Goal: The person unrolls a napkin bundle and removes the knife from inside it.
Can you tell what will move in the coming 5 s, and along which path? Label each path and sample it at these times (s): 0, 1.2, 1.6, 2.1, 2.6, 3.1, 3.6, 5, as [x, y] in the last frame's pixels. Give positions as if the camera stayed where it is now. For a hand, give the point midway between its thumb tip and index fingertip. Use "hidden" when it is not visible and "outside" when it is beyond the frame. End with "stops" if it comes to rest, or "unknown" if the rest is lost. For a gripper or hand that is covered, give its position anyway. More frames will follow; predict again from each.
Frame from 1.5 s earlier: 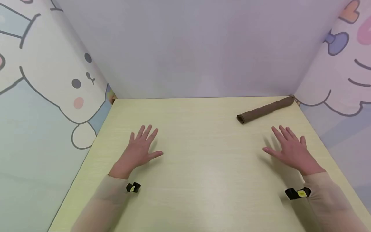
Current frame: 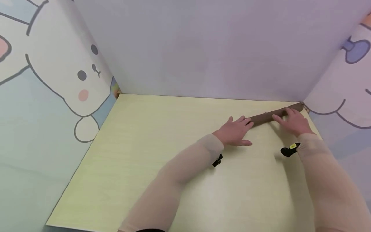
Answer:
brown rolled napkin bundle: [272, 116] [273, 116] [272, 116] [270, 117] [268, 118] [266, 119] [264, 120] [258, 127]

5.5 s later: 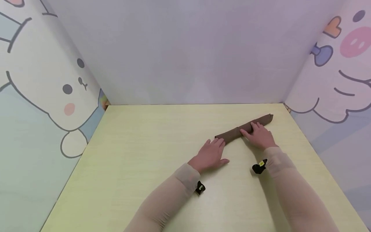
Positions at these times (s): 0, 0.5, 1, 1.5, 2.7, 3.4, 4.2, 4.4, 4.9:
brown rolled napkin bundle: [243, 130] [243, 130] [243, 130] [242, 130] [235, 133] [229, 134] [221, 138] [220, 138] [216, 140]
right hand: [249, 127] [257, 121] [256, 123] unknown

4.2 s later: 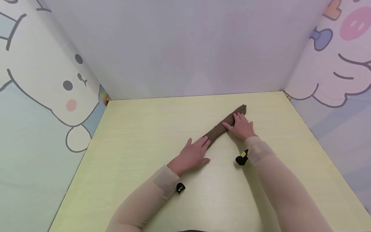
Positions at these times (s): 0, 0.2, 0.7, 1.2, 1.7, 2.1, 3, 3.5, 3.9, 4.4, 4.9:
brown rolled napkin bundle: [221, 128] [219, 128] [216, 130] [213, 132] [212, 133] [212, 133] [210, 133] [207, 133] [206, 132] [203, 132] [202, 132]
left hand: [211, 151] [209, 153] [206, 156] [203, 159] [201, 150] [199, 153] unknown
right hand: [231, 118] [229, 118] [224, 120] [220, 122] [219, 125] [217, 130] [214, 130] [211, 130] [209, 130] [205, 129] [204, 129]

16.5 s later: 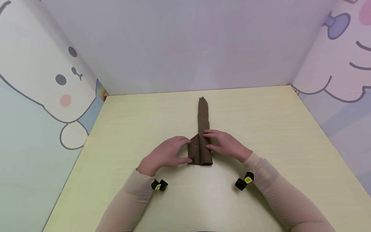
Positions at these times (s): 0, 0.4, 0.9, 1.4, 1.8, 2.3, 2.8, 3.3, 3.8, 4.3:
left hand: [191, 153] [194, 157] [188, 159] [181, 157] [187, 151] [190, 152] stops
right hand: [206, 143] [206, 142] [206, 142] [206, 142] [206, 142] [205, 142] [197, 139] [197, 142] unknown

